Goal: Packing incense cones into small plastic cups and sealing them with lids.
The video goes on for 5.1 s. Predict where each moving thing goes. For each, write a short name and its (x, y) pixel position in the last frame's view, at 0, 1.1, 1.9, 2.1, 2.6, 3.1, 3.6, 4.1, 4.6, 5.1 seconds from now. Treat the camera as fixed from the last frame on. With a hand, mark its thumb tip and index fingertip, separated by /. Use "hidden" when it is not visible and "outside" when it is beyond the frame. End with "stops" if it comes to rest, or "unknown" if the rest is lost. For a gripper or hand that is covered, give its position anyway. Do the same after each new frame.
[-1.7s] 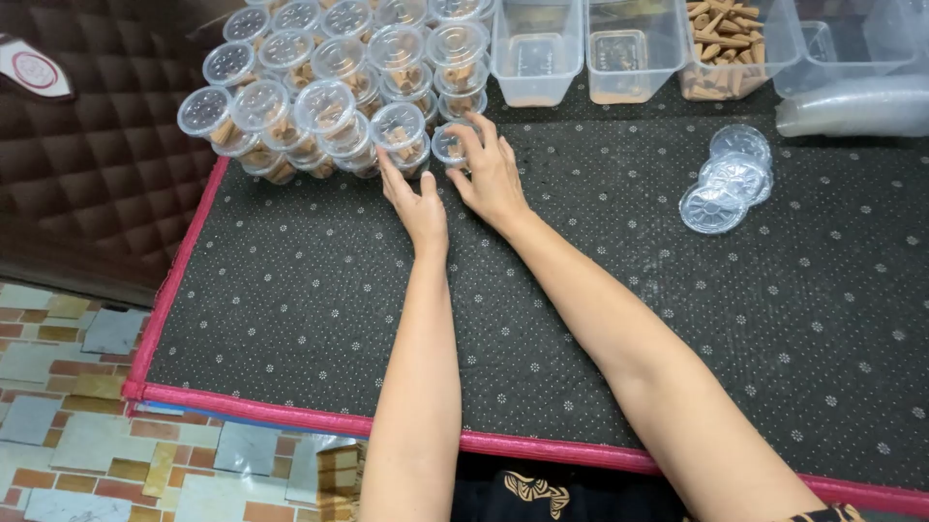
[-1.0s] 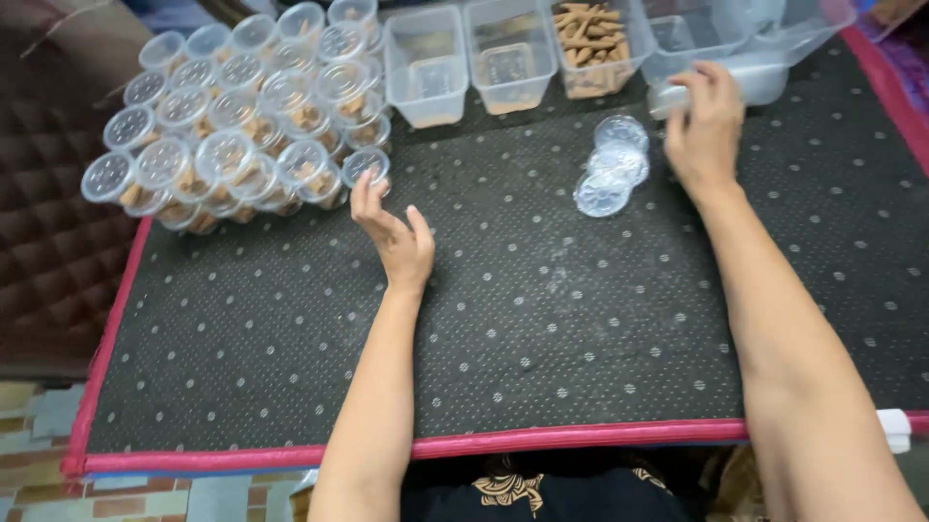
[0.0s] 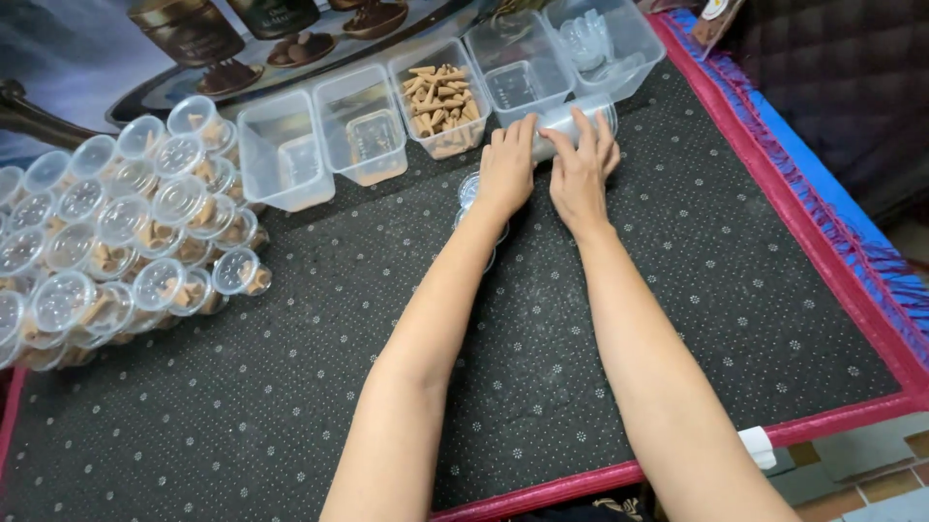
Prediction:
small clear plastic cup: (540, 142) (453, 172) (433, 186) (430, 186) (427, 185) (439, 195) (435, 196) (432, 189) stops
brown incense cone: hidden hidden hidden hidden (432, 100) (443, 184) (436, 186) (429, 194) stops
left hand: (533, 167)/(531, 116) (470, 186)/(433, 143) (454, 199)/(412, 169) (448, 198)/(413, 167) (448, 195)/(408, 166) (460, 206)/(421, 164) (460, 207)/(420, 165) (452, 203)/(411, 166) stops
right hand: (560, 158)/(541, 136) (549, 168)/(540, 135) (466, 117)/(456, 115) (441, 101)/(433, 102) (430, 104)/(438, 104) (446, 192)/(451, 184) (435, 194)/(444, 188) (424, 123)/(441, 134) (423, 127)/(447, 146) (427, 124)/(462, 133)

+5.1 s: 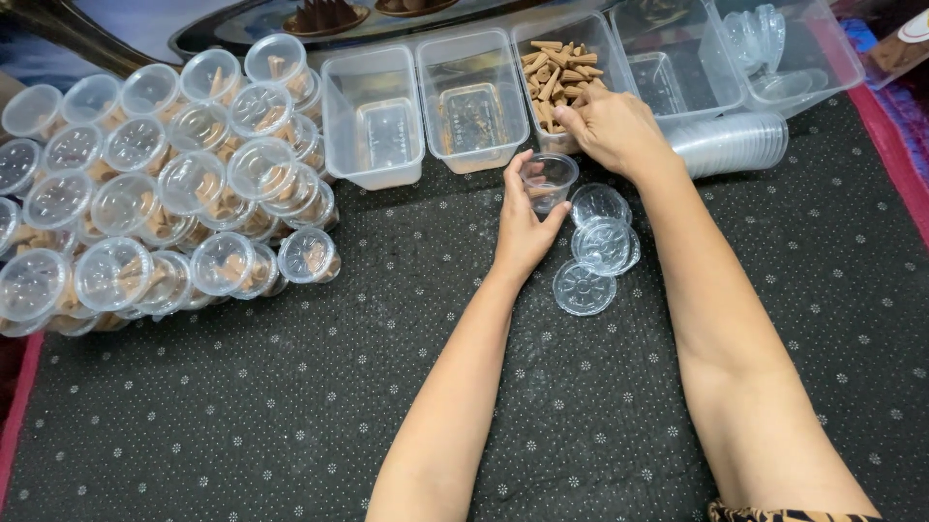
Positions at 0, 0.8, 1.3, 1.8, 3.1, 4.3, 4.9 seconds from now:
brown incense cone: (569, 107) (553, 148) (550, 186) (551, 194) hidden hidden hidden
right hand: (555, 106)/(582, 122) (563, 148)/(556, 143) (553, 192)/(555, 189) (550, 95)/(547, 104) (543, 165)/(528, 155) (553, 107)/(562, 125) (548, 110)/(561, 132)

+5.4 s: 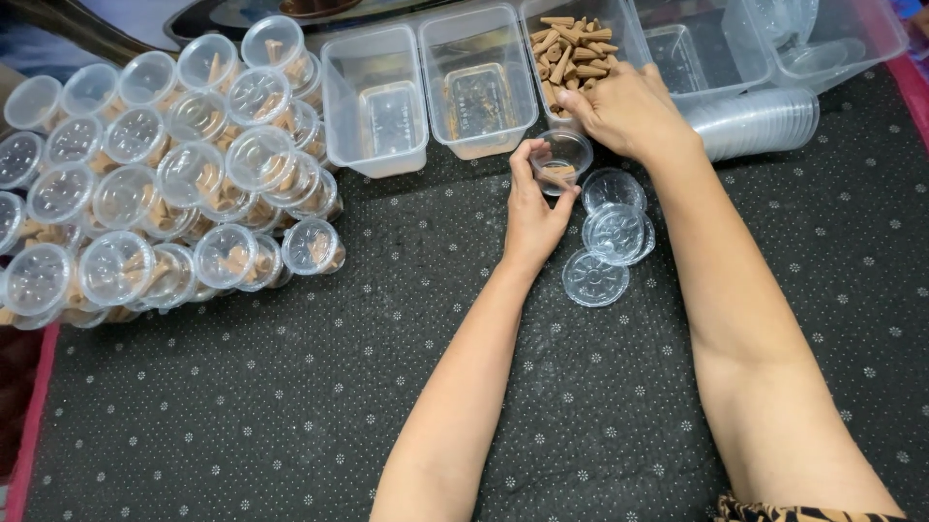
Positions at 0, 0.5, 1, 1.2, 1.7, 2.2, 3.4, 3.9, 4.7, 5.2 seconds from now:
small clear plastic cup: (560, 161) (558, 160) (556, 160) (555, 160) (550, 166) (543, 164) (536, 267) (545, 268) (516, 260) (517, 263)
round clear plastic lid: (595, 277) (595, 277) (595, 277) (595, 277) (595, 277) (588, 276) (541, 252) (551, 253) (522, 237) (523, 240)
brown incense cone: hidden (572, 100) (575, 103) (562, 123) (548, 161) (541, 164) hidden hidden hidden hidden
left hand: (575, 189)/(543, 144) (574, 188)/(540, 143) (573, 187)/(537, 143) (574, 188)/(534, 141) (571, 190)/(533, 141) (569, 188)/(519, 145) (550, 288)/(511, 233) (556, 292)/(537, 244) (539, 277)/(502, 223) (538, 281)/(502, 218)
right hand: (560, 92)/(602, 133) (569, 101)/(592, 117) (576, 107)/(578, 104) (563, 125)/(565, 122) (549, 147)/(557, 158) (595, 285)/(581, 248) (545, 244)/(535, 222) (546, 244)/(529, 223) (539, 254)/(531, 234) (547, 246)/(535, 236)

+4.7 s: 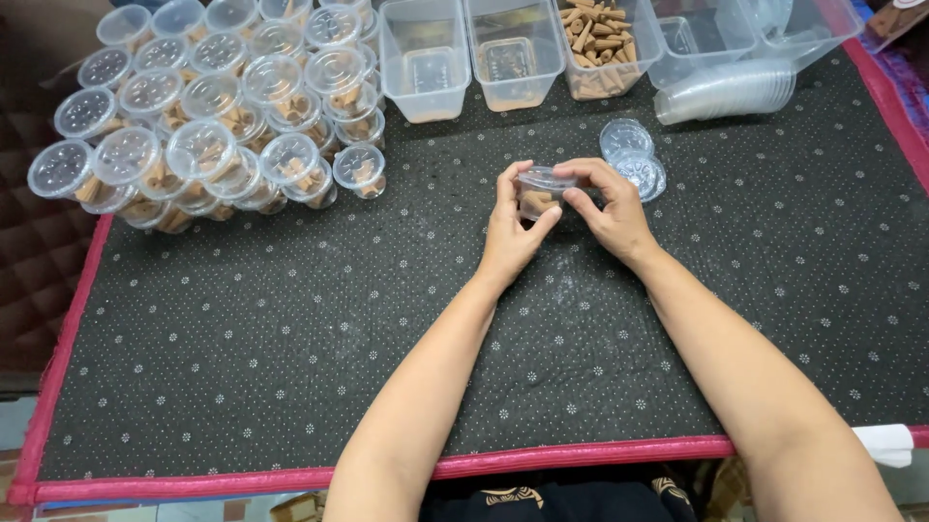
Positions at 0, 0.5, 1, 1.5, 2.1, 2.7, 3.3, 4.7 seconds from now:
small clear plastic cup: (540, 196) (541, 197) (547, 200) (549, 198) (540, 197) (536, 195) (541, 196) (539, 215)
round clear plastic lid: (546, 177) (547, 179) (553, 183) (555, 181) (545, 181) (541, 178) (541, 191) (539, 216)
left hand: (560, 210)/(529, 162) (559, 212)/(530, 157) (564, 215)/(539, 157) (565, 215)/(536, 154) (561, 211)/(532, 161) (559, 212)/(523, 165) (530, 198)/(527, 157) (523, 188)/(519, 170)
right hand: (561, 189)/(554, 172) (568, 181)/(558, 174) (580, 170)/(563, 170) (578, 174)/(568, 165) (561, 191)/(558, 177) (568, 182)/(556, 183) (561, 186)/(555, 160) (554, 194)/(546, 177)

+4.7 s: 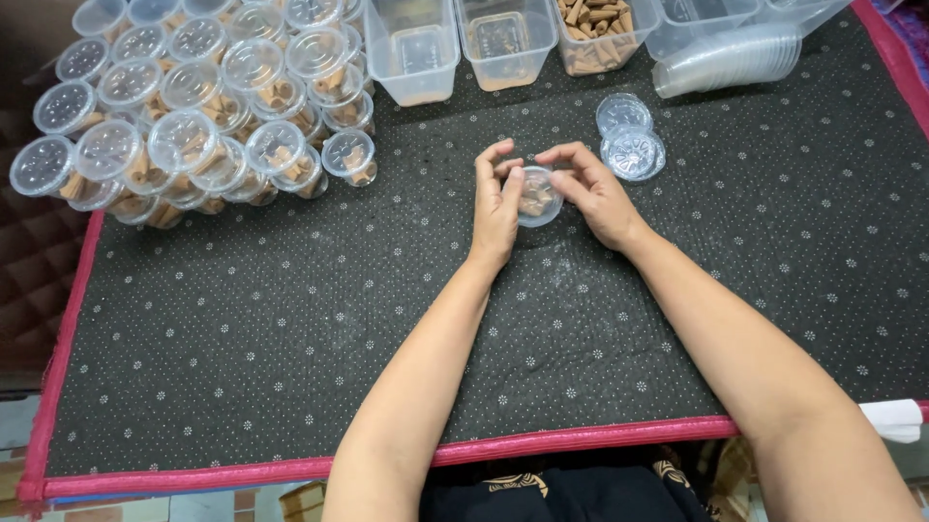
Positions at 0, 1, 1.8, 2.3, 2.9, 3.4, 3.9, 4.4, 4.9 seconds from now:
small clear plastic cup: (534, 196) (545, 202) (562, 184) (563, 187) (556, 196) stops
round clear plastic lid: (534, 197) (547, 203) (562, 182) (563, 186) (556, 196) stops
left hand: (517, 168)/(512, 150) (523, 169)/(526, 148) (549, 185)/(535, 167) (545, 186)/(535, 172) (534, 175)/(541, 165) (532, 173)/(540, 161) (537, 175)/(540, 163) (538, 179)/(539, 167) (538, 177)/(529, 157)
right hand: (549, 174)/(540, 157) (550, 172)/(543, 167) (571, 155)/(565, 148) (569, 157)/(563, 151) (557, 170)/(552, 163) (558, 168)/(554, 158) (560, 170)/(555, 156) (559, 168)/(553, 160) (554, 173)/(548, 165)

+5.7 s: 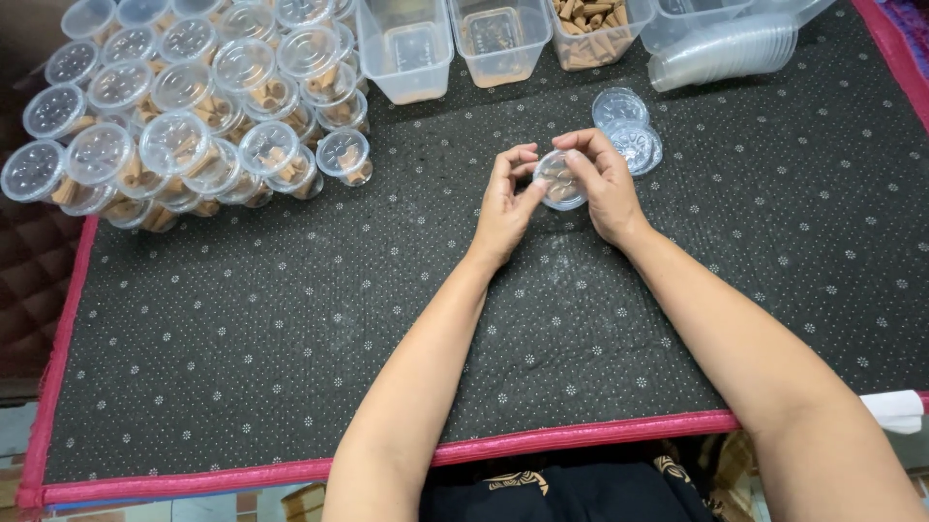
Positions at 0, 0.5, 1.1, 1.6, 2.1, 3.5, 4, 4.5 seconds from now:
small clear plastic cup: (562, 181) (566, 178) (563, 177) (567, 176) (572, 169) (341, 145) (334, 145) (332, 144)
round clear plastic lid: (562, 180) (566, 176) (563, 176) (567, 175) (572, 164) (337, 131) (330, 133) (326, 133)
left hand: (545, 179)/(535, 159) (559, 188)/(539, 153) (550, 180)/(531, 151) (555, 184)/(532, 151) (572, 196)/(535, 151) (373, 193)/(325, 160) (375, 190)/(315, 157) (387, 195)/(314, 167)
right hand: (566, 154)/(556, 148) (573, 150)/(562, 142) (573, 149)/(558, 141) (578, 145)/(562, 140) (593, 141)/(578, 133) (352, 144)/(361, 121) (358, 153)/(357, 128) (372, 157)/(371, 131)

